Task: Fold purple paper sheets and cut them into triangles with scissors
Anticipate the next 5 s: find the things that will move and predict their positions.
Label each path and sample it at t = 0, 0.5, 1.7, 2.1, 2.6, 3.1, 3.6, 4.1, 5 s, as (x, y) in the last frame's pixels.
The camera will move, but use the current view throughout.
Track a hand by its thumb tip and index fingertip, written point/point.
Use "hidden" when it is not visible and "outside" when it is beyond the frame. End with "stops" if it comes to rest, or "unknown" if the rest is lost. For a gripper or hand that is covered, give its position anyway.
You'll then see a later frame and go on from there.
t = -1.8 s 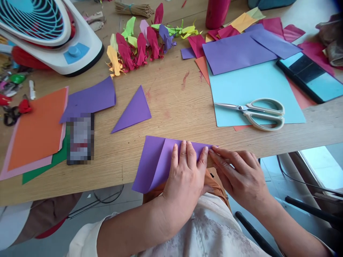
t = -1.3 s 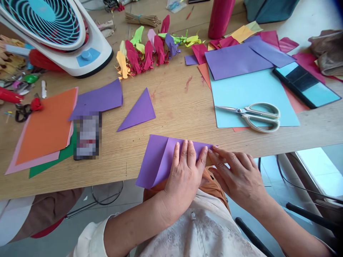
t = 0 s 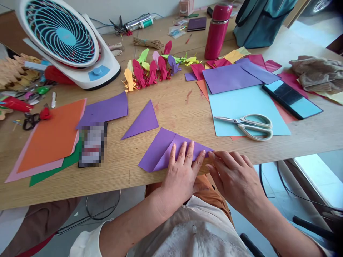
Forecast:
folded purple paper sheet: (169, 149) (168, 149) (169, 148) (168, 148) (169, 150) (169, 151) (169, 153) (172, 160) (177, 165)
left hand: (209, 186)/(205, 151) (210, 185)/(203, 149) (204, 195)/(191, 158) (200, 197)/(187, 160) (191, 198)/(177, 164) (177, 199)/(163, 168) (170, 197)/(160, 171) (154, 194)/(154, 177) (136, 168)/(151, 157)
right hand: (211, 165)/(209, 159) (201, 146)/(185, 140) (198, 148)/(179, 143) (198, 148)/(179, 143) (199, 148)/(179, 142) (198, 149)/(178, 142) (193, 172)/(184, 155) (202, 176)/(191, 170) (215, 156)/(199, 154)

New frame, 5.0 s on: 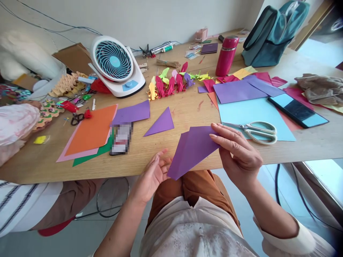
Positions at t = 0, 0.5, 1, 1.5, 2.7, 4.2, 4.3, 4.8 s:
folded purple paper sheet: (192, 148) (185, 142) (176, 135) (178, 129) stops
left hand: (158, 154)/(168, 150) (161, 148)/(160, 135) (166, 146)/(160, 139) (164, 136)/(159, 125) (155, 119)/(151, 124) (160, 133)/(158, 122) (159, 135)/(157, 122) (152, 136)/(149, 124)
right hand: (221, 145)/(209, 138) (220, 158)/(208, 154) (225, 151)/(214, 144) (197, 126)/(193, 125) (195, 134)/(200, 139) (199, 133)/(200, 127) (200, 133)/(199, 127) (204, 133)/(202, 125)

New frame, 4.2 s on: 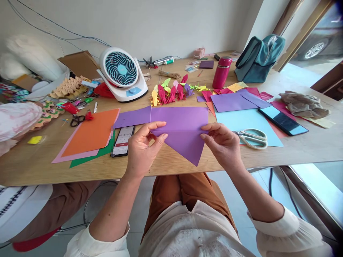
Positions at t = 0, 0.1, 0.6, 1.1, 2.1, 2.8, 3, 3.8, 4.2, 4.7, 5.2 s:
folded purple paper sheet: (182, 131) (182, 132) (184, 131) (185, 130) (182, 131) (180, 131) (181, 131) (176, 154) (183, 158) (187, 154) (188, 157)
left hand: (167, 134)/(166, 123) (166, 135)/(164, 124) (159, 136)/(158, 125) (156, 136)/(160, 131) (154, 136)/(157, 133) (151, 137)/(157, 133) (150, 135)/(156, 133) (161, 121)/(161, 124) (190, 133)/(189, 135) (193, 133)/(195, 134) (186, 140)/(193, 136)
right hand: (202, 135)/(202, 130) (202, 135)/(201, 130) (206, 135)/(204, 128) (205, 136)/(204, 129) (205, 135)/(204, 132) (205, 134)/(203, 134) (205, 134)/(204, 135) (200, 162)/(204, 163) (198, 167)/(192, 160) (196, 165)/(194, 158) (201, 162)/(198, 156)

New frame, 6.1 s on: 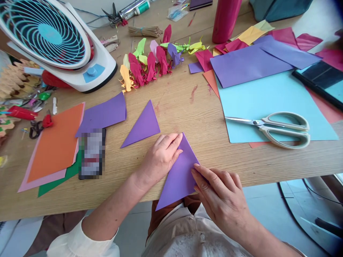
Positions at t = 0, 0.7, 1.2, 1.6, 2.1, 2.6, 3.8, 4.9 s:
folded purple paper sheet: (179, 173) (185, 175) (191, 175) (192, 174) (193, 174) (193, 171) stops
left hand: (180, 149)/(186, 136) (192, 150)/(188, 136) (195, 153)/(189, 137) (196, 154)/(188, 136) (202, 159)/(185, 135) (208, 167)/(186, 136) (210, 174)/(189, 136) (206, 171)/(188, 136)
right hand: (200, 185)/(193, 172) (200, 190)/(192, 179) (222, 206)/(213, 196) (217, 199)/(210, 189) (215, 197)/(211, 187) (214, 197)/(211, 186) (214, 200)/(209, 189) (216, 199)/(207, 186)

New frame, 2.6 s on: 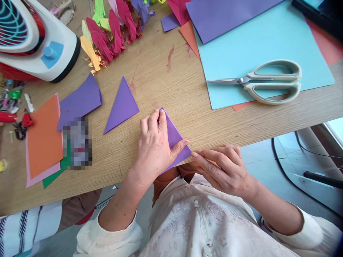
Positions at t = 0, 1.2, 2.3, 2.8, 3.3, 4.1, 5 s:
folded purple paper sheet: (174, 146) (174, 145) (172, 146) (171, 146) (169, 147) (164, 149) (163, 148)
left hand: (189, 139)/(165, 111) (191, 145)/(167, 111) (188, 144)/(166, 111) (188, 143)/(167, 111) (188, 142)/(164, 112) (180, 123)/(160, 109) (173, 99)/(157, 98)
right hand: (197, 166)/(192, 156) (198, 169)/(189, 159) (199, 167)/(189, 157) stops

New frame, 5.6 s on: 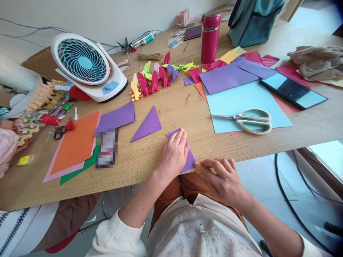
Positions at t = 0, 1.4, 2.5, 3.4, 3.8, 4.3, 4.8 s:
folded purple paper sheet: (183, 158) (181, 162) (161, 187) (171, 174) (175, 173) (183, 164) (160, 171)
left hand: (190, 146)/(187, 133) (192, 147)/(188, 130) (155, 191)/(151, 189) (166, 173)/(163, 173) (148, 159)/(146, 172) (131, 154)/(148, 147) (166, 177)/(165, 179)
right hand: (204, 172)/(195, 164) (211, 178)/(203, 168) (182, 188)/(182, 190) (180, 188)/(178, 179) (179, 197)/(180, 198) (184, 190)/(188, 195) (191, 186)/(187, 176)

